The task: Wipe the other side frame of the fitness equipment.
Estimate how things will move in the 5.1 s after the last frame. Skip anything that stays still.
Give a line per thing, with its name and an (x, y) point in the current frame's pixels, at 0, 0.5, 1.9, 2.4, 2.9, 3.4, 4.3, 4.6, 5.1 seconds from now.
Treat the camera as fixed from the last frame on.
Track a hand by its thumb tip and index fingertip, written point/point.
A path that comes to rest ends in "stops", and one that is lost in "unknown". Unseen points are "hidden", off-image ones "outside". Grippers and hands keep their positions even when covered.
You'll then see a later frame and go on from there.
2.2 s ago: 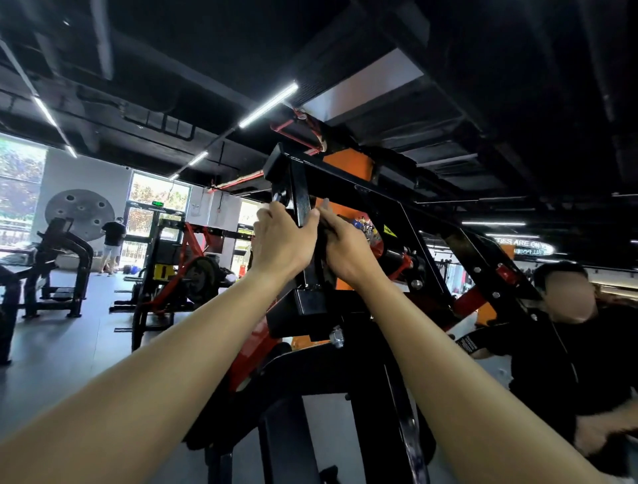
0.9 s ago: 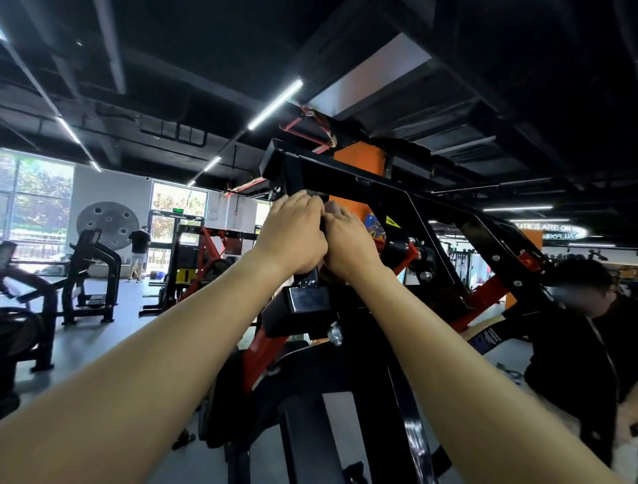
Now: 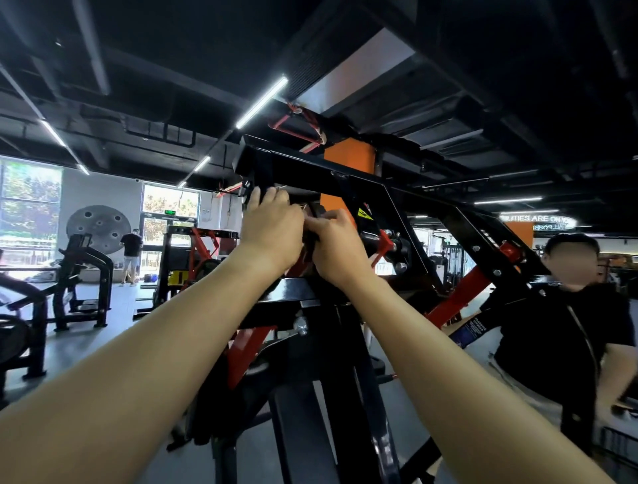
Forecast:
gray-brown cleaning cloth: (314, 213) (396, 245) (390, 225) (372, 239) (388, 241) (399, 229) (393, 233) (409, 253) (403, 254)
left hand: (294, 227)/(290, 213) (386, 235)/(379, 220) (371, 241)/(369, 212) (369, 240)/(369, 214) (369, 242)/(367, 213) (373, 245)/(369, 213) (369, 245)/(372, 215) (383, 241)/(392, 219) (388, 248)/(384, 237)
right hand: (322, 240)/(298, 225) (412, 239)/(388, 225) (395, 232)/(385, 228) (377, 243)/(373, 241) (393, 252)/(380, 255) (411, 245)/(396, 236) (403, 250)/(396, 237) (419, 254)/(418, 239) (415, 247)/(412, 240)

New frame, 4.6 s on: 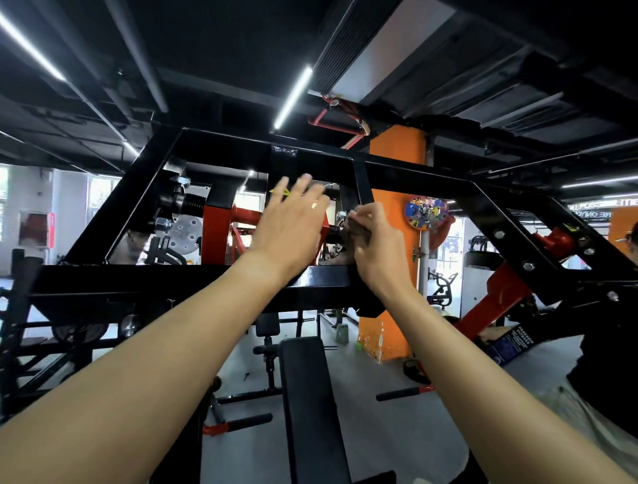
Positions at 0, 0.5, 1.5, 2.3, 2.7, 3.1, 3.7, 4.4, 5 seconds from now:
gray-brown cleaning cloth: (349, 237) (347, 239) (339, 230) (351, 236) (349, 235) (346, 230) (340, 238) (341, 232) (357, 228)
left hand: (309, 223)/(323, 195) (320, 232)/(324, 219) (321, 228)/(323, 225) (320, 230)/(321, 224) (317, 228)/(320, 225) (337, 211)/(328, 214) (326, 207)/(322, 211) (323, 211)/(318, 216) (336, 234)/(322, 237)
right hand: (365, 239)/(358, 219) (363, 231)/(357, 221) (345, 231)/(344, 232) (367, 212)/(359, 210) (364, 211)/(361, 208) (354, 211)/(353, 209) (351, 209)/(351, 206) (355, 208)/(357, 212) (361, 234)/(358, 234)

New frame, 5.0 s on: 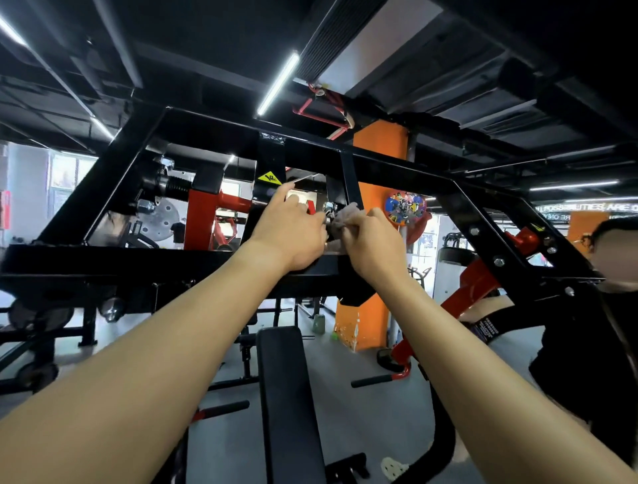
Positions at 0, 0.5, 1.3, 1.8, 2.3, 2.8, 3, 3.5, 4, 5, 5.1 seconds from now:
gray-brown cleaning cloth: (344, 219) (325, 250) (315, 255) (340, 259) (341, 292) (340, 289) (342, 291) (300, 296) (238, 345) (211, 298) (212, 295)
left hand: (324, 224)/(309, 227) (312, 255)/(295, 248) (308, 262)/(288, 262) (306, 263)/(289, 260) (311, 260)/(289, 258) (309, 261)/(287, 262) (309, 261)/(286, 262) (251, 254)/(254, 241) (179, 279)/(192, 240) (124, 323)/(162, 258) (124, 323)/(161, 258)
right hand: (347, 225)/(344, 225) (351, 247)/(352, 266) (335, 244)/(333, 269) (357, 259)/(354, 254) (351, 295)/(360, 280) (353, 300)/(359, 284) (356, 290)/(360, 286) (307, 282)/(311, 275) (260, 297)/(256, 286) (213, 305)/(203, 290) (212, 314)/(200, 299)

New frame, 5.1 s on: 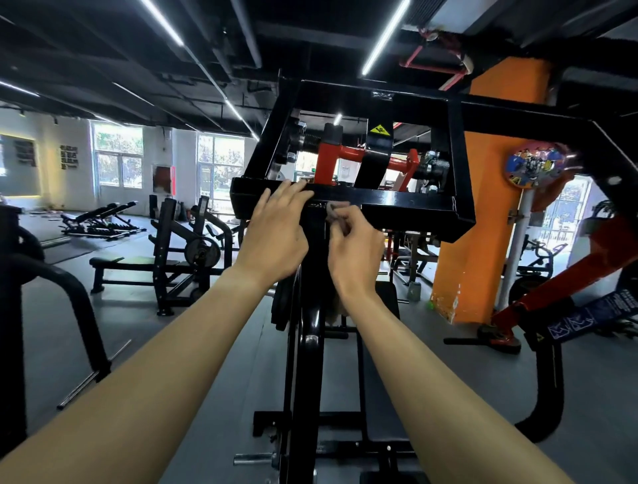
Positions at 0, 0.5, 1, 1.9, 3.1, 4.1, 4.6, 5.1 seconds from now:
gray-brown cleaning cloth: (337, 216) (349, 245) (363, 207) (277, 254) (320, 140) (274, 75) (294, 97) (293, 79)
left hand: (289, 225)/(307, 187) (298, 217)/(309, 191) (302, 216)/(311, 192) (254, 187)/(262, 171) (291, 94)/(282, 97) (281, 98)/(282, 97) (279, 138)/(279, 129) (278, 134)/(279, 124)
right hand: (336, 228)/(329, 217) (352, 215)/(347, 206) (364, 216)/(361, 198) (282, 211)/(273, 202) (306, 100)/(298, 106) (286, 79)/(275, 81) (274, 117)/(280, 118) (282, 94)/(286, 100)

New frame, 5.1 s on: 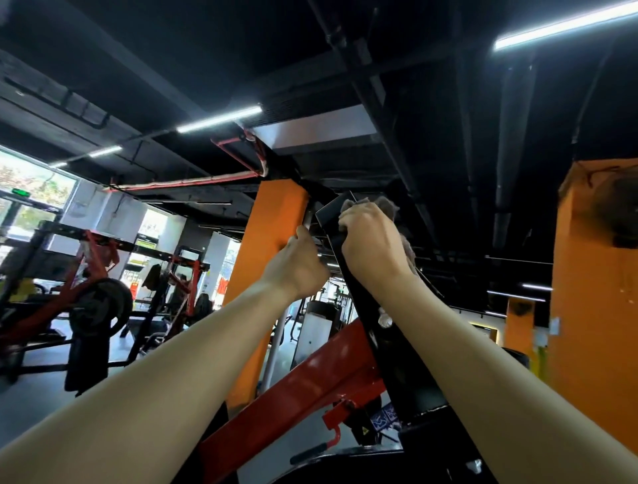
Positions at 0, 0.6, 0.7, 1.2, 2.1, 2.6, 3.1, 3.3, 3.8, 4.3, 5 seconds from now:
gray-brown cleaning cloth: (391, 225) (399, 271) (400, 277) (359, 194) (389, 257) (295, 388) (266, 405) (289, 438) outside (467, 473) (463, 473)
left hand: (317, 265)/(308, 246) (331, 229)/(326, 210) (338, 235)/(332, 211) (334, 238)/(325, 207) (306, 283)/(313, 275) (254, 333)/(272, 320) (265, 393)/(273, 399) (299, 423)/(306, 429) outside outside outside
right hand: (356, 226)/(349, 231) (373, 220)/(354, 201) (373, 223)/(353, 201) (349, 228)/(336, 203) (337, 264)/(319, 268) (296, 326)/(267, 322) (288, 355)/(281, 332) (302, 391)/(316, 407) outside (479, 477)/(482, 458) (482, 475)/(484, 470)

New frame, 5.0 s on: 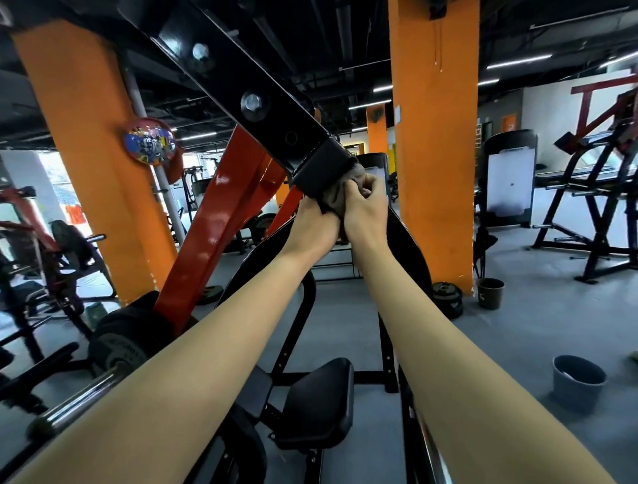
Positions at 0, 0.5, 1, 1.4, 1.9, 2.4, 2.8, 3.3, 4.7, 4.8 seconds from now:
gray-brown cleaning cloth: (341, 193) (327, 201) (285, 204) (322, 219) (329, 229) (336, 221) (333, 221) (335, 222) (430, 384) (427, 371)
left hand: (334, 219)/(349, 204) (304, 234)/(316, 210) (272, 212)/(269, 215) (315, 200)/(324, 198) (318, 202)/(320, 205) (320, 227)/(316, 205) (318, 232)/(319, 209) (319, 227)/(320, 205) (418, 382)/(417, 382) (412, 370)/(414, 374)
right hand: (352, 188)/(353, 186) (321, 234)/(325, 218) (310, 230)/(297, 217) (337, 217)/(343, 217) (343, 230)/(338, 250) (341, 233)/(332, 231) (334, 237)/(329, 231) (337, 239)/(331, 227) (438, 393)/(436, 383) (434, 374)/(432, 365)

